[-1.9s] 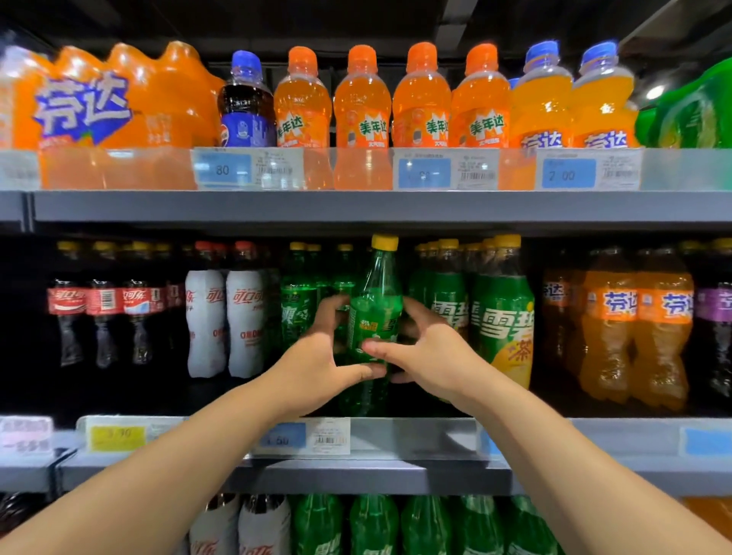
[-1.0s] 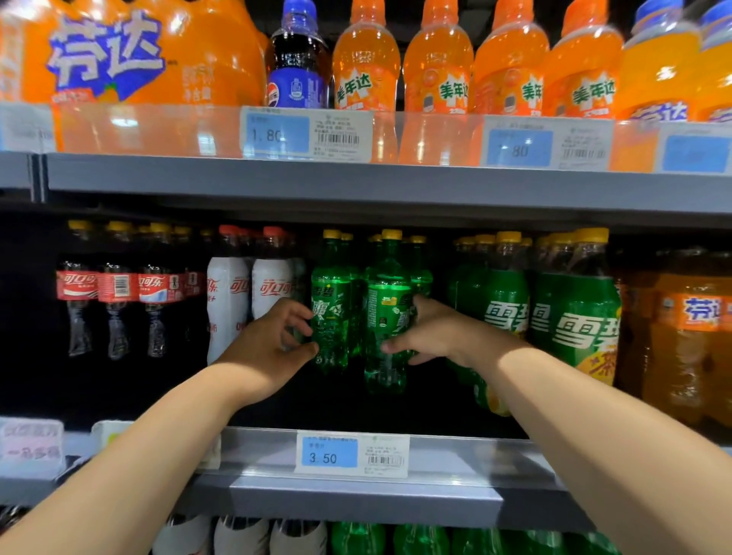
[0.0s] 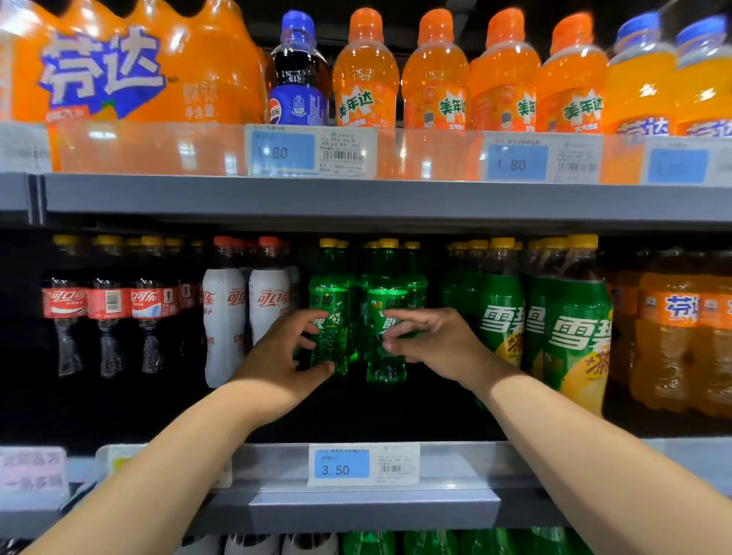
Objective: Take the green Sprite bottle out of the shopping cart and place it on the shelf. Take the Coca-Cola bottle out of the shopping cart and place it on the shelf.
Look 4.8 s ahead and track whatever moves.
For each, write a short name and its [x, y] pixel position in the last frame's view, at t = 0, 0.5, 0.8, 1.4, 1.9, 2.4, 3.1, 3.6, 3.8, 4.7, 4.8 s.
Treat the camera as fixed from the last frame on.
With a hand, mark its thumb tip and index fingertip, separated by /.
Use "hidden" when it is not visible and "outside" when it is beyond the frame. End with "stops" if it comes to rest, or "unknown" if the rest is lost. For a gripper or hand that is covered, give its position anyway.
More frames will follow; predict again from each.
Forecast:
left hand: [332, 360]/[329, 311] [336, 364]/[333, 309] [330, 357]/[334, 321] outside/[38, 545] unknown
right hand: [387, 345]/[383, 315] [388, 365]/[382, 325] [374, 359]/[368, 318] outside/[200, 535] unknown

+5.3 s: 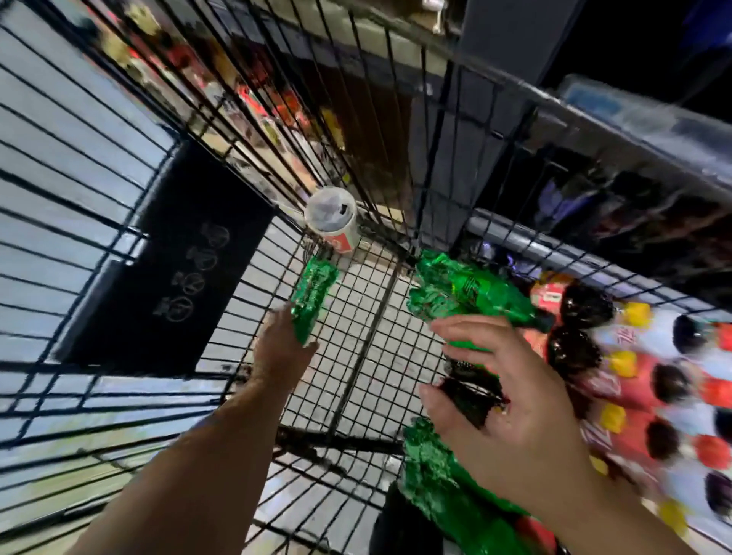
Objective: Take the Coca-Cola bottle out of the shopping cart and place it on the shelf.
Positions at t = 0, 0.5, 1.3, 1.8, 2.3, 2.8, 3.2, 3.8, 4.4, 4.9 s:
green Sprite bottle with black cap: [307, 300] [319, 299] [490, 447] [617, 432] [644, 424] outside hidden hidden hidden hidden
green Sprite bottle with black cap: [440, 307] [440, 307] [440, 307] [440, 307] [472, 333] [645, 358] hidden hidden hidden hidden
left hand: [313, 344]/[289, 308] [312, 334]/[293, 303] [465, 481]/[535, 421] [476, 367]/[485, 307] [483, 369]/[485, 315] outside/[728, 299] unknown
right hand: [424, 383]/[437, 331] [450, 384]/[458, 342] [491, 487]/[497, 378] [600, 508]/[638, 460] [642, 500]/[657, 444] outside unknown

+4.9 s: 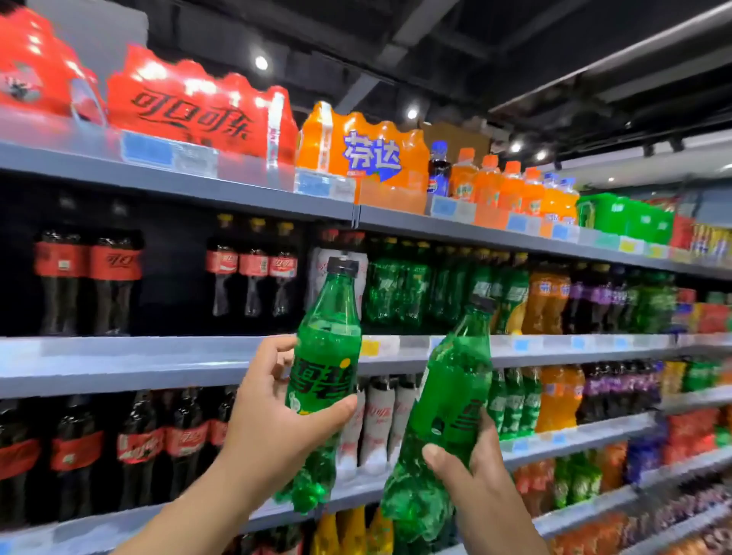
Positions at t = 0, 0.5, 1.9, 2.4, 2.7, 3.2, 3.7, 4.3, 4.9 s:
green Sprite bottle with black cap: [446, 418] [453, 333] [431, 294] [422, 290] [422, 289] [421, 288] stops
green Sprite bottle with black cap: [323, 380] [387, 313] [407, 290] [401, 286] [397, 286] stops
left hand: [355, 404]/[320, 345] [411, 329]/[390, 294] [428, 296]/[404, 274] [418, 296]/[402, 281] [412, 303]/[394, 284] [407, 305]/[387, 302] [402, 311]/[388, 304] [398, 308]/[390, 303] [418, 327]/[405, 294]
right hand: [421, 429]/[456, 392] [434, 353]/[463, 320] [434, 309]/[443, 287] [426, 307]/[428, 288] [427, 314]/[427, 295] [426, 315]/[436, 309] [430, 312]/[436, 310] [431, 310]/[431, 304] [457, 312]/[444, 289]

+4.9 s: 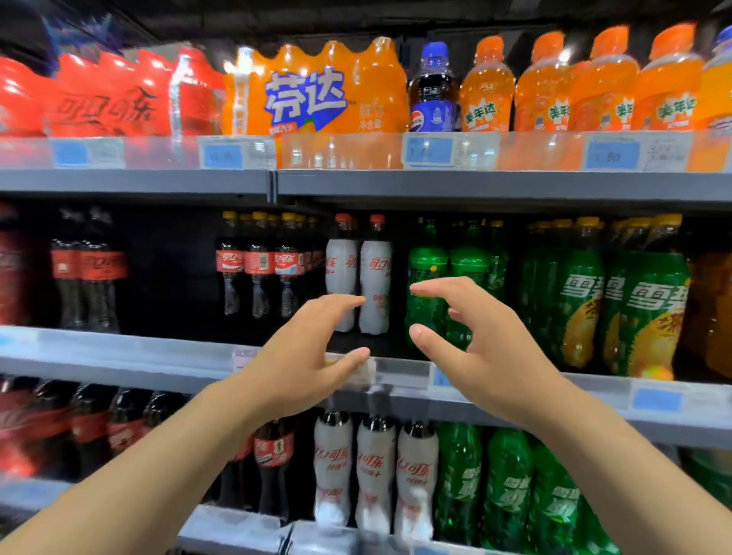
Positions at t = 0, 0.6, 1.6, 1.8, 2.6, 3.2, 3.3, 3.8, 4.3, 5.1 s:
left hand: [363, 349]/[359, 296] outside outside outside outside outside outside outside outside outside
right hand: [412, 329]/[407, 288] outside outside outside outside outside outside outside outside outside

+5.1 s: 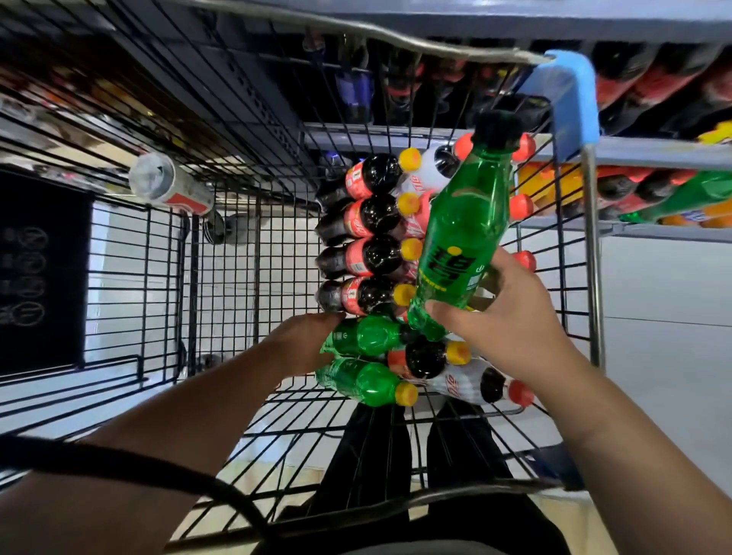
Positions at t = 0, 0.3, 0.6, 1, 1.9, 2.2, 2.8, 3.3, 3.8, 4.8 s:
green Sprite bottle with black cap: [462, 235] [438, 255] [449, 261] [530, 205] hidden hidden hidden hidden hidden hidden
green Sprite bottle with black cap: [366, 336] [367, 336] [345, 332] [254, 172] hidden hidden hidden hidden hidden hidden
left hand: [334, 356]/[342, 315] [336, 356]/[344, 319] [322, 363]/[326, 315] [324, 301]/[283, 195] unknown
right hand: [425, 307]/[444, 253] [415, 326]/[428, 276] [426, 332]/[437, 278] [487, 359]/[516, 185] unknown

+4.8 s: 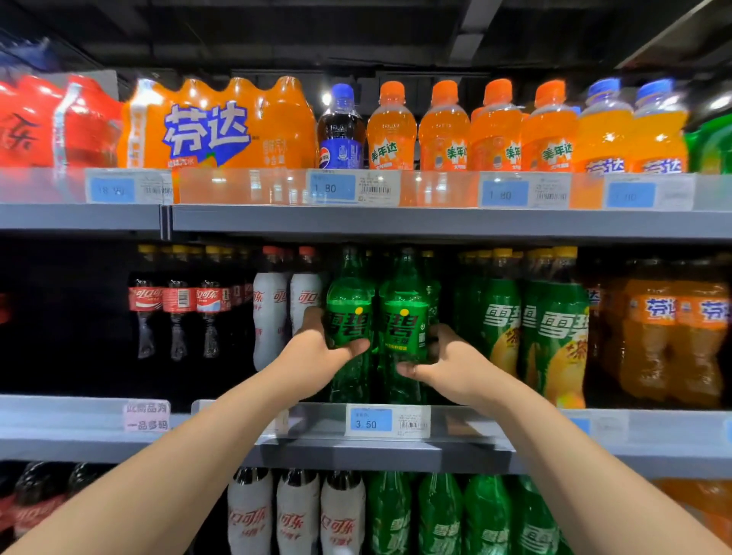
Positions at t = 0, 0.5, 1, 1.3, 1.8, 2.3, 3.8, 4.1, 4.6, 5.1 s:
left hand: [367, 338]/[332, 321] [362, 359]/[337, 321] [361, 365]/[327, 341] [360, 372]/[326, 347] [359, 360]/[326, 333] [281, 434]/[273, 367] unknown
right hand: [394, 365]/[422, 331] [397, 370]/[419, 334] [401, 375]/[418, 349] [402, 374]/[420, 362] [408, 352]/[422, 329] [368, 430]/[374, 368] unknown

